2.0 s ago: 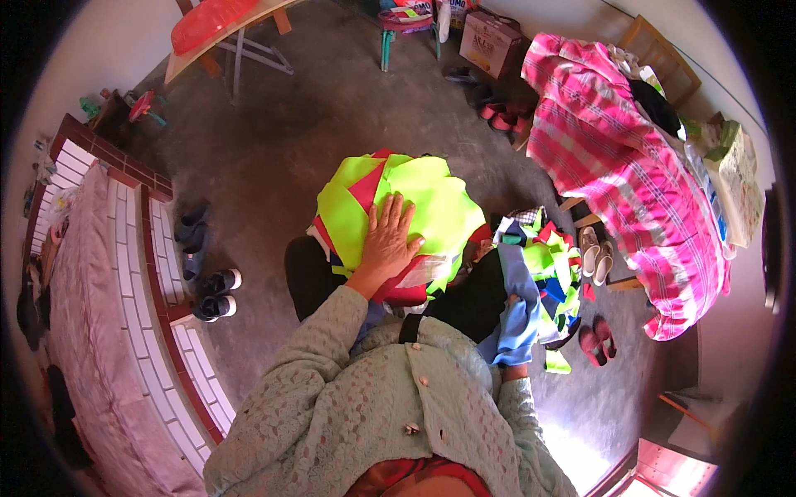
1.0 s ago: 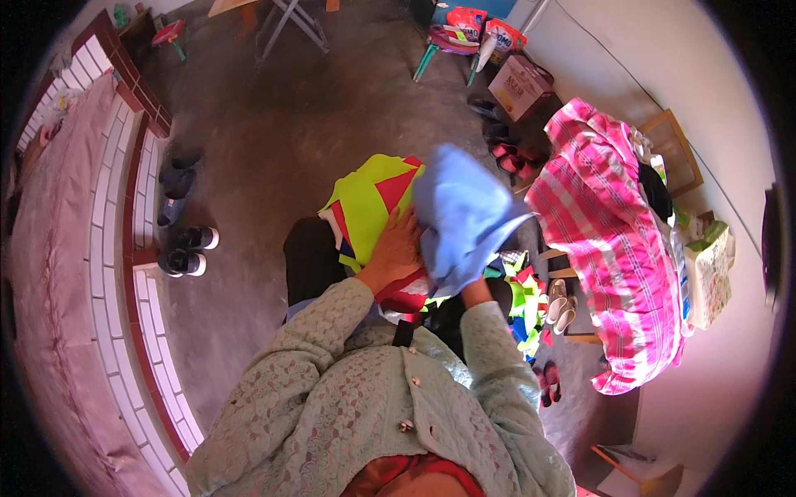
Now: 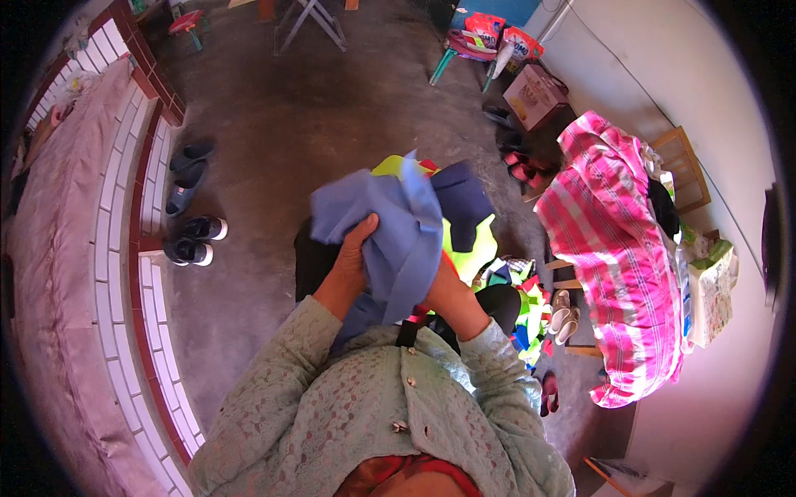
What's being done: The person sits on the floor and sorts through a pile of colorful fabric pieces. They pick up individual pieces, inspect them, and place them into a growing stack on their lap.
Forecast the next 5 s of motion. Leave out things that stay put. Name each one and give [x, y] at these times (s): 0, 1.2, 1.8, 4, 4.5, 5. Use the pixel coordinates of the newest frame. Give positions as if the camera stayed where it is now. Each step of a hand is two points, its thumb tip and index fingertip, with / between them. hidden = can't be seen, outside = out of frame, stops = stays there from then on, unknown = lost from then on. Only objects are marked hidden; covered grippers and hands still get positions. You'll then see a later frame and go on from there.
light blue fabric bundle: [388, 230] [339, 242] [318, 248] [317, 269] hidden hidden
dark navy fabric piece: [463, 201] hidden [394, 244] [437, 156] [420, 184] [401, 120]
neon yellow fabric piece: hidden [389, 292] [368, 286] [340, 308] hidden hidden
red fabric piece: hidden [369, 330] [355, 324] [328, 331] hidden hidden
left hand: [373, 216]/[390, 209] [304, 235]/[335, 214] [281, 242]/[310, 219] [305, 267]/[318, 258] unknown
right hand: [389, 268]/[387, 237] [383, 250]/[365, 239] [403, 257]/[394, 243] [495, 146]/[505, 137] [465, 172]/[473, 154] [449, 97]/[446, 83]

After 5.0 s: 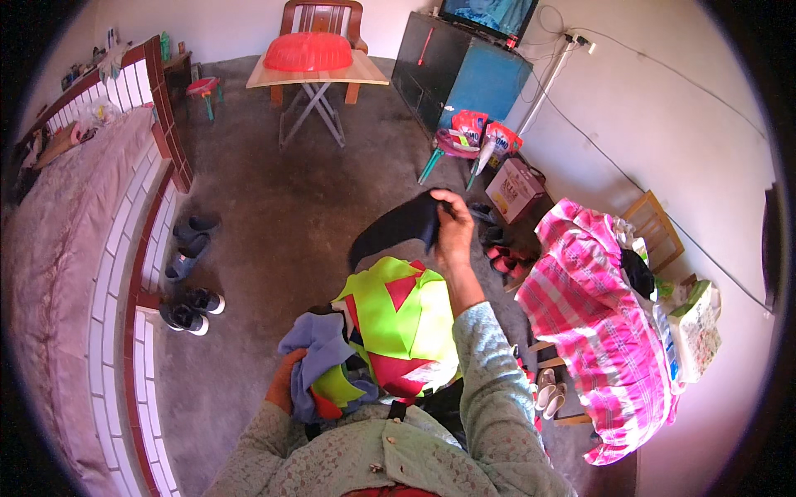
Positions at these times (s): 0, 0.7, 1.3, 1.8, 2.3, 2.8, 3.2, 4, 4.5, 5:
dark navy fabric piece: [398, 227] [417, 290] [425, 292] [425, 293] [426, 293] [435, 295] stops
right hand: [438, 207]/[436, 196] [452, 298]/[458, 292] [456, 309]/[456, 300] [459, 313]/[462, 304] [461, 317]/[468, 303] [410, 321]/[424, 297] [406, 323]/[419, 298] [401, 332]/[415, 308] [354, 357]/[351, 338] [352, 359]/[341, 346]

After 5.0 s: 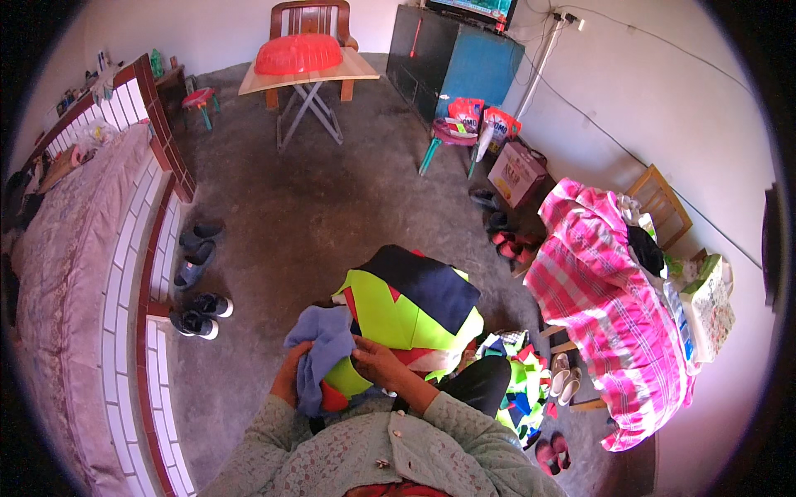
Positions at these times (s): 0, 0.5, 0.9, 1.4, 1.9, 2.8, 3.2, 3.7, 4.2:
dark green fabric piece: hidden [365, 363] [369, 356] [371, 351] [374, 345] [426, 314] [377, 284] [381, 290] [365, 257]
neon yellow fabric piece: hidden hidden hidden hidden [358, 381] [388, 370] stops
red fabric piece: hidden hidden hidden hidden [342, 407] [357, 399] stops
right hand: [353, 352]/[343, 340] [361, 347]/[359, 340] [367, 339]/[368, 335] [351, 344]/[352, 332] [379, 326]/[378, 318] [443, 285]/[445, 277] [430, 271]/[431, 264] [410, 312]/[408, 298] [370, 281]/[370, 244]

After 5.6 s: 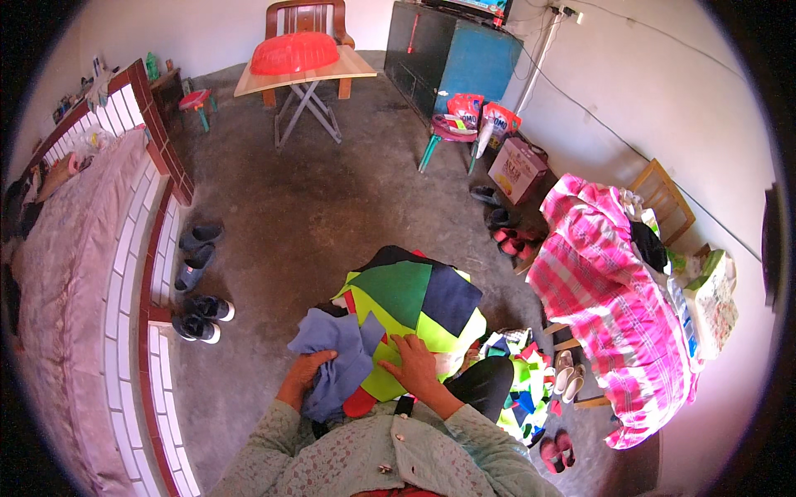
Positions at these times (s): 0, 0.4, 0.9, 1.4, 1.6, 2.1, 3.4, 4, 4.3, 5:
neon yellow fabric piece: [383, 374] [384, 373] [386, 374] [386, 374] [386, 373] [385, 374] [380, 365] [403, 361] [491, 333] [436, 328]
red fabric piece: [358, 401] [359, 401] [356, 401] [356, 400] [356, 400] [357, 399] [358, 397] [363, 380] stops
left hand: [334, 354]/[334, 336] [334, 353]/[335, 337] [332, 354]/[333, 337] [332, 353]/[333, 336] [332, 353]/[334, 335] [333, 354]/[334, 337] [319, 347]/[328, 342] stops
right hand: [385, 362]/[395, 339] [389, 367]/[395, 343] [387, 377]/[395, 359] [388, 371]/[388, 365] [391, 373]/[387, 364] [388, 374]/[379, 364] [394, 368]/[401, 351] [424, 358]/[424, 353] [512, 334]/[517, 324] [414, 362]/[426, 337]

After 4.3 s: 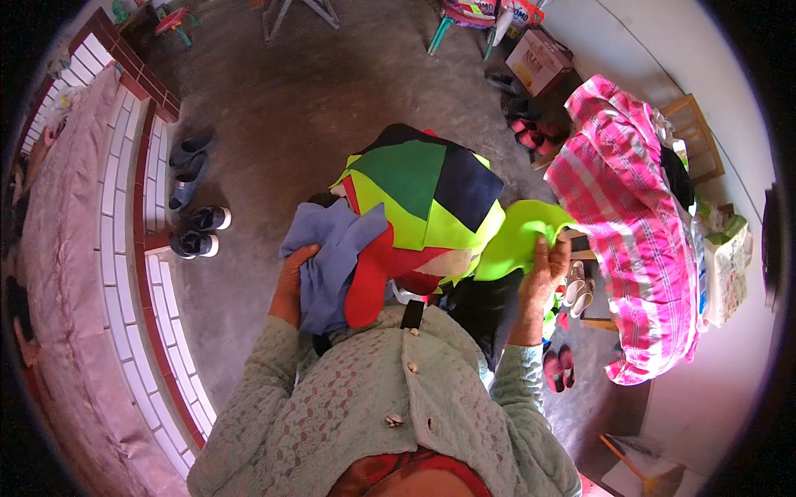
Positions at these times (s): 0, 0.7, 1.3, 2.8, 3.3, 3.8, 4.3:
light blue fabric bundle: [327, 255] [330, 252] [327, 253] [313, 248] [286, 247] [313, 253] [315, 252]
neon yellow fabric piece: [520, 236] [452, 224] [472, 233] stops
red fabric piece: [369, 281] [370, 279] [370, 280] [380, 260] [415, 242] [444, 196] [393, 217]
black fabric piece: hidden hidden hidden [347, 261] [335, 244] [346, 230] [348, 231]
left hand: [317, 247]/[328, 234] [317, 247]/[329, 236] [318, 249]/[328, 230] [293, 249]/[310, 240] [270, 250]/[282, 240] [308, 253]/[313, 243] [312, 253]/[318, 242]
right hand: [538, 238]/[545, 228] [425, 260]/[438, 231] [414, 241]/[428, 209] [376, 264]/[371, 254] [428, 227]/[418, 218] [415, 211]/[451, 162] [399, 217]/[405, 182]

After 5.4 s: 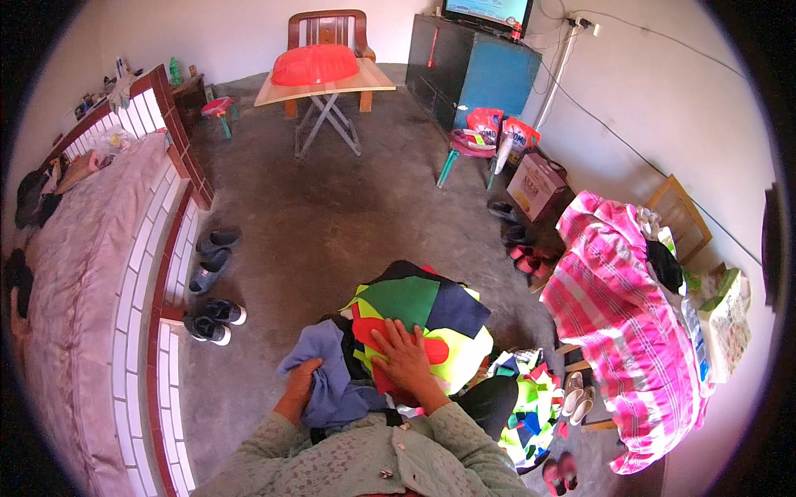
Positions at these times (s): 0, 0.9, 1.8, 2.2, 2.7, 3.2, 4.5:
light blue fabric bundle: [321, 363] [321, 361] [338, 356] [295, 338] [301, 331] [333, 352] [383, 401]
black fabric piece: [351, 348] [350, 346] [346, 348] [344, 349] [343, 350] [336, 318] [346, 349]
left hand: [321, 359]/[325, 349] [319, 359]/[324, 348] [330, 344]/[336, 333] [279, 329]/[284, 318] [291, 330]/[292, 317] [360, 369]/[362, 349] [345, 377]/[345, 341]

